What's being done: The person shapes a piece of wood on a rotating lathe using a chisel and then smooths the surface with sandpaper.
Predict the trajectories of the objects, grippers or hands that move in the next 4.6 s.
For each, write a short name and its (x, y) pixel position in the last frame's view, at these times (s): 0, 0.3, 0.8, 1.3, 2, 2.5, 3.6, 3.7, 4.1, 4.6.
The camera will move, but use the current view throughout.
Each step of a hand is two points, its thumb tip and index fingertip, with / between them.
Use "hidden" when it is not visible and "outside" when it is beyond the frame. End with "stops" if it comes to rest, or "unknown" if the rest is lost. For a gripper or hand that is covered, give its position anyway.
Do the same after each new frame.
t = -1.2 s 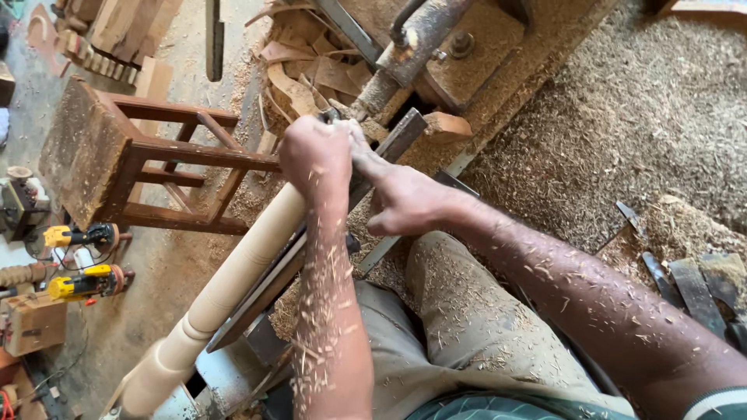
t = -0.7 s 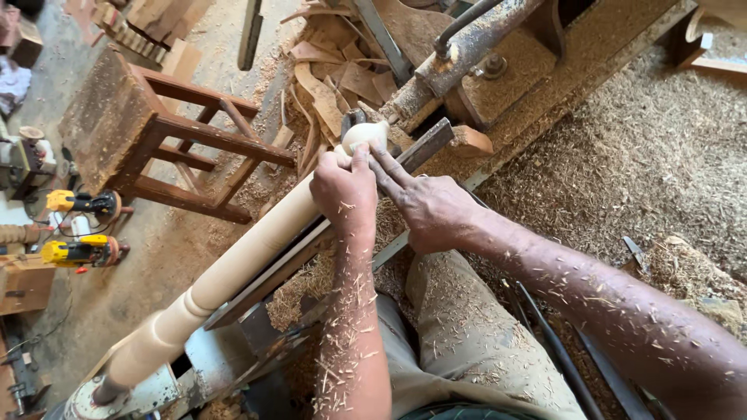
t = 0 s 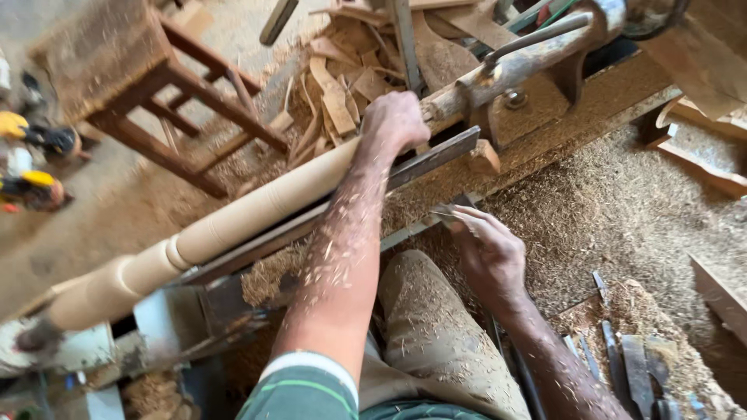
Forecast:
small folded piece of sandpaper: (451, 213) (458, 238) (450, 238) (380, 301) (349, 333) (410, 138) (393, 155) (395, 152) (411, 138) (403, 144)
left hand: (420, 129)/(412, 121) (426, 133)/(399, 118) (323, 145)/(314, 170) (363, 326)/(370, 294) (340, 347)/(339, 339) (225, 203)/(234, 220) (207, 212)/(217, 217) (208, 211)/(219, 216) (207, 210)/(219, 220) (204, 212)/(215, 223)
right hand: (455, 224)/(453, 213) (467, 241)/(465, 235) (454, 235)/(452, 226) (391, 305)/(391, 291) (338, 351)/(337, 327) (411, 140)/(411, 135) (383, 138)/(394, 137) (386, 135)/(399, 134) (402, 133)/(415, 138) (396, 137)/(405, 140)

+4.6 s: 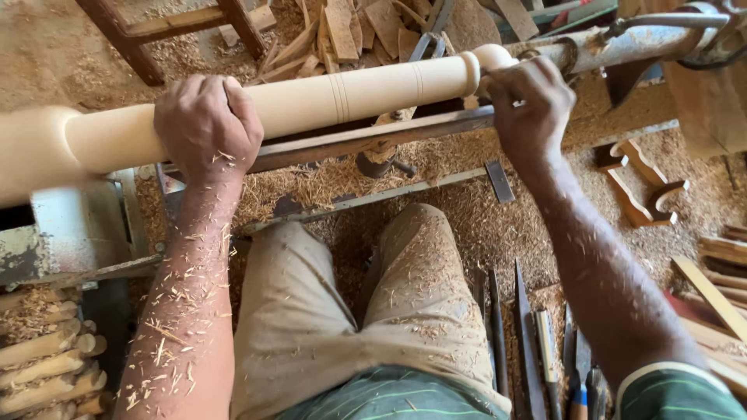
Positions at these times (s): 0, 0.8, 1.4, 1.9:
right hand: (490, 73)/(501, 80) (473, 82)/(493, 92) (491, 79)/(504, 88) (497, 73)/(507, 85)

